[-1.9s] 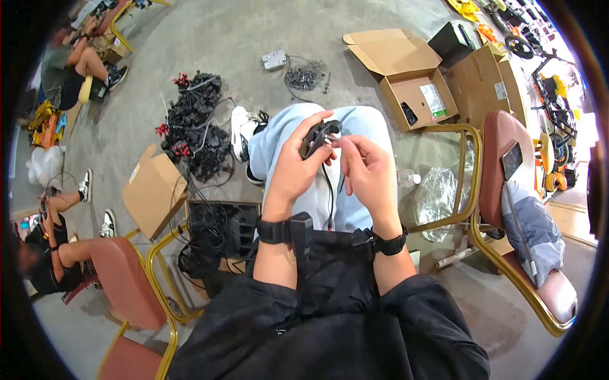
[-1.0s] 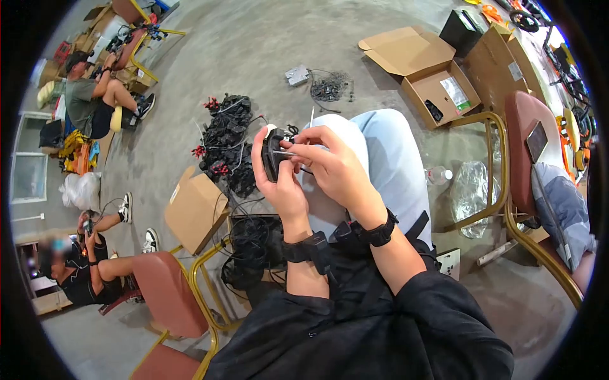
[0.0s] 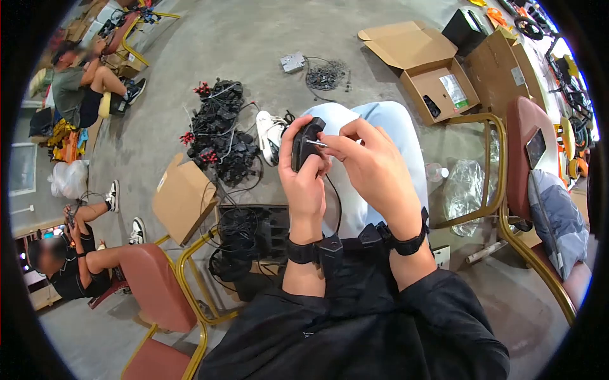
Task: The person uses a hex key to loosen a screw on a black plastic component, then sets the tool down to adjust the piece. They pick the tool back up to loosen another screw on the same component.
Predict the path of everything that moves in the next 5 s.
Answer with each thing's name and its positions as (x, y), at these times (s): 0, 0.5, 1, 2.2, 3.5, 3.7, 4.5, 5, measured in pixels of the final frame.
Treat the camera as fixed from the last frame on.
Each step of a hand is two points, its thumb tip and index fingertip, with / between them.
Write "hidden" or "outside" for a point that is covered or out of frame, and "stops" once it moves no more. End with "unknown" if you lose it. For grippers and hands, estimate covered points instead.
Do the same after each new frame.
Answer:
black plastic component with cable: (305, 143) (317, 135) (343, 136) (328, 131) stops
silver hex key: (320, 143) (336, 134) (362, 129) (351, 129) (352, 133) (349, 128) (349, 129) (353, 138)
left hand: (319, 160)/(303, 117) (324, 144)/(322, 109) (350, 150)/(354, 113) (340, 148)/(340, 109) (342, 152)/(342, 111) (339, 149)/(336, 108) stops
right hand: (339, 157)/(330, 143) (352, 144)/(342, 131) (374, 139)/(369, 134) (360, 143)/(354, 139) (363, 134)/(359, 126) (361, 140)/(357, 137) (359, 138)/(355, 135) (356, 147)/(351, 133)

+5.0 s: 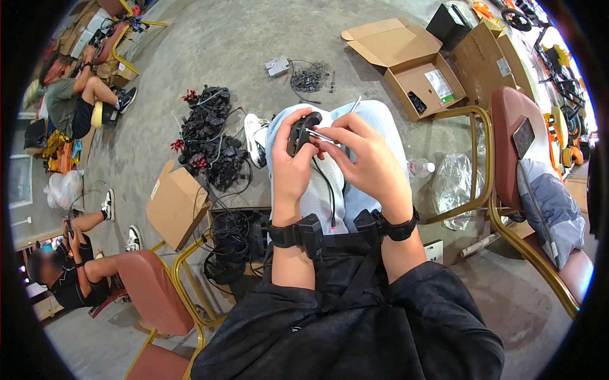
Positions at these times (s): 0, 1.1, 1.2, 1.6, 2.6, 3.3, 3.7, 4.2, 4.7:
right hand: (328, 147)/(323, 133) (334, 138)/(331, 132) (332, 140)/(329, 132) (339, 139)/(330, 129) (334, 141)/(329, 129) (336, 139)/(329, 129) (338, 144)/(330, 138) (336, 137)/(331, 128) (333, 141)/(330, 135)

